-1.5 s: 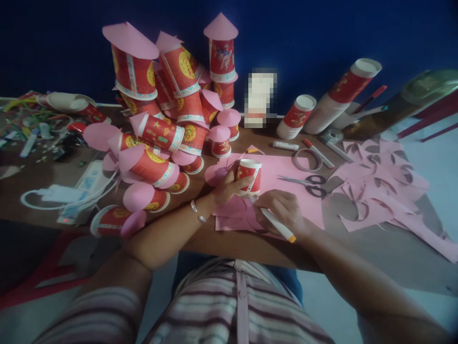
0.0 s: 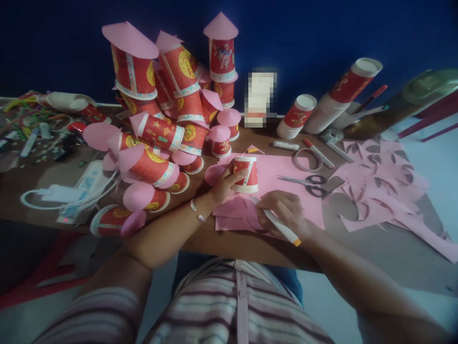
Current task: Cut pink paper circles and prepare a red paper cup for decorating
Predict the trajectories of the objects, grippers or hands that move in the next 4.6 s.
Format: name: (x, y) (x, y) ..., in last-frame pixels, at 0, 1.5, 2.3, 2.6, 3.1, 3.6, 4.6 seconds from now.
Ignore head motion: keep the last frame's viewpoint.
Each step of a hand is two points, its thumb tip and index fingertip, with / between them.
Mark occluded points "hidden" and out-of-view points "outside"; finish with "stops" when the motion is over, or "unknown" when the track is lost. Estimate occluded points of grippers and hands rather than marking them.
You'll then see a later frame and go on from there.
white pen with orange end: (279, 225) (278, 218) (280, 226) (281, 223) (272, 204) (272, 203) (277, 218)
left hand: (248, 171)/(247, 165) (250, 174)/(250, 167) (247, 170)/(250, 164) (245, 167)/(248, 162) (244, 167)/(245, 165) (237, 160)/(248, 164) (245, 168)/(245, 162)
right hand: (260, 206)/(257, 211) (260, 198)/(259, 204) (259, 207)/(257, 211) (260, 206)/(256, 206) (258, 194)/(255, 196) (258, 192)/(257, 192) (258, 201)/(260, 204)

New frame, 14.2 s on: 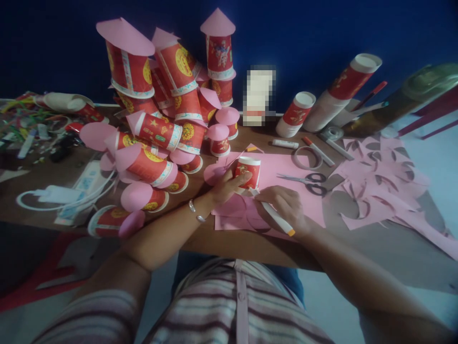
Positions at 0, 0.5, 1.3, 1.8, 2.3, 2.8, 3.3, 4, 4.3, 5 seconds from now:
right hand: (256, 199)/(256, 203) (259, 198)/(257, 203) (256, 205)/(255, 209) (257, 203)/(256, 208) (258, 201)/(257, 206) (257, 200)/(257, 207) (259, 197)/(259, 203) (258, 203)/(256, 208) (259, 207)/(257, 214) (258, 203)/(256, 208)

